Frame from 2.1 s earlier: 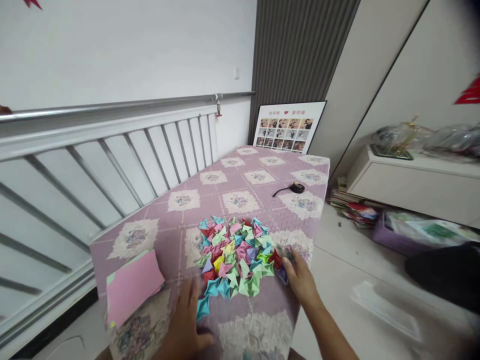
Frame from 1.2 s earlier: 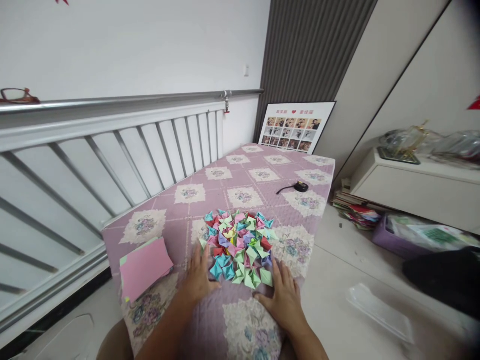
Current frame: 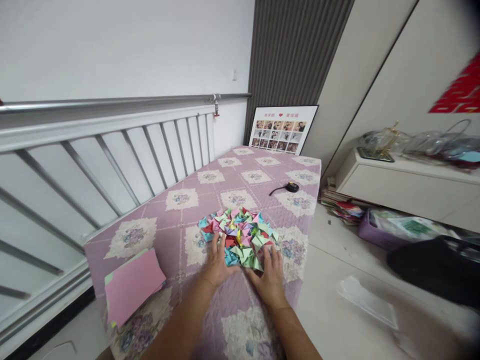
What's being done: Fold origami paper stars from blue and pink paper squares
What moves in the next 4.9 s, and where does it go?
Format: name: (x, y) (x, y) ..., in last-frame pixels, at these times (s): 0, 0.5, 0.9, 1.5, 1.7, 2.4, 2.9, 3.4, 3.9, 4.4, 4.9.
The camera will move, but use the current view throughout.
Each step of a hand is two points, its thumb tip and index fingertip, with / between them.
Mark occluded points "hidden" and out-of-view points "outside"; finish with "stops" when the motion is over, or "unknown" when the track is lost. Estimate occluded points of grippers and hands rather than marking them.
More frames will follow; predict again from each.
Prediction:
pile of colorful folded origami pieces: (240, 237) (239, 234) (242, 229) (254, 220) (255, 220) (256, 219) (258, 207) (259, 196) (259, 195) (263, 198) (263, 198)
left hand: (235, 267)/(223, 234) (222, 266)/(211, 230) (233, 253)/(224, 220) (241, 241)/(230, 213) (232, 248)/(222, 221) (234, 240)/(224, 211) (248, 222)/(238, 200) (254, 208)/(244, 188) (254, 213)/(244, 191) (245, 248)/(242, 230) (231, 268)/(227, 250)
right hand: (249, 266)/(264, 245) (246, 271)/(263, 247) (247, 254)/(262, 236) (250, 242)/(267, 227) (252, 245)/(268, 230) (260, 242)/(279, 225) (257, 225)/(274, 209) (258, 209)/(273, 196) (258, 209)/(270, 196) (264, 227)/(270, 212) (277, 240)/(288, 224)

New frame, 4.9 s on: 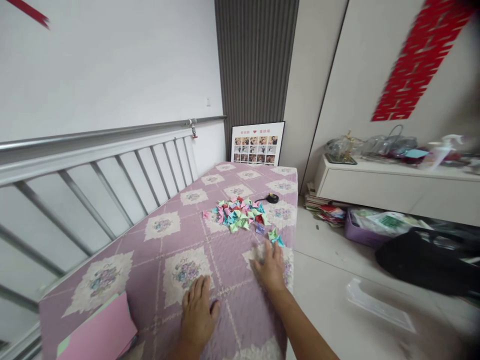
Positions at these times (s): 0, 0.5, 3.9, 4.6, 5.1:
pile of colorful folded origami pieces: (241, 214) (240, 214) outside hidden hidden
left hand: (212, 300)/(208, 277) (215, 229)/(203, 219) outside unknown
right hand: (258, 258)/(266, 238) (257, 227)/(270, 215) outside outside unknown

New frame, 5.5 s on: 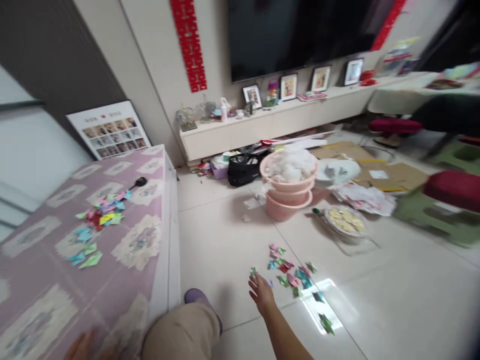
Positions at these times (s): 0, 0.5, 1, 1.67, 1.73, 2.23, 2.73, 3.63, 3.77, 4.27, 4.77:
pile of colorful folded origami pieces: (101, 218) (101, 218) (101, 212) (99, 222) (98, 222) (103, 222) (109, 230) (114, 231) (114, 231) (107, 247) (102, 244)
right hand: (257, 269)/(255, 272) (144, 222)/(150, 216) (120, 192)/(127, 186) (91, 210)/(94, 208) (88, 203)/(93, 203) (79, 207)/(87, 207) (64, 207)/(74, 205) (112, 203)/(119, 200) (108, 213)/(115, 209) (84, 229)/(92, 226) (74, 226)/(84, 223)

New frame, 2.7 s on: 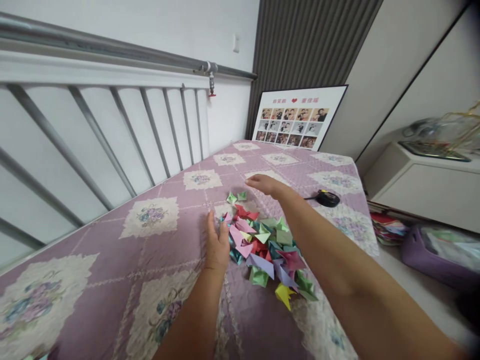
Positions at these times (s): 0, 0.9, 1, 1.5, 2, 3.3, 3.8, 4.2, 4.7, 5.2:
pile of colorful folded origami pieces: (264, 247) (268, 254) (269, 254) (261, 279) (288, 303) hidden hidden hidden hidden (255, 232)
left hand: (222, 222)/(212, 210) (237, 230)/(235, 220) (243, 235)/(241, 223) (257, 258)/(247, 241) (335, 299)/(295, 257) unknown
right hand: (245, 183)/(247, 185) (318, 230)/(311, 222) (308, 243)/(302, 234) (292, 263)/(284, 251) (374, 311)/(344, 285) unknown

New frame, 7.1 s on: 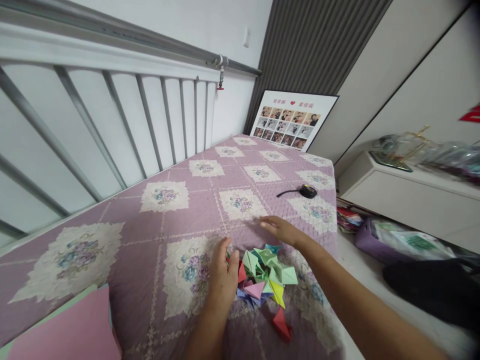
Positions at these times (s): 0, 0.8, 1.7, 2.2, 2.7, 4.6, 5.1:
pile of colorful folded origami pieces: (263, 277) (259, 288) (254, 279) (247, 276) (256, 274) outside outside
left hand: (233, 250)/(230, 238) (236, 293)/(224, 240) (253, 306)/(251, 252) (256, 306)/(252, 251) outside/(293, 273) unknown
right hand: (259, 224)/(256, 224) outside/(313, 298) (262, 298)/(267, 253) (257, 296)/(260, 257) (307, 350)/(307, 281) unknown

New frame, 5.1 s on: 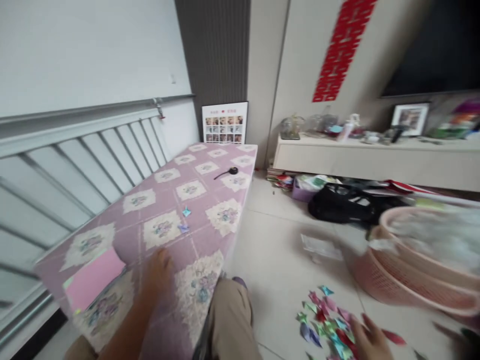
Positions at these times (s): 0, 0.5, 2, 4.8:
right hand: (350, 314)/(359, 312) (192, 221)/(195, 211) unknown

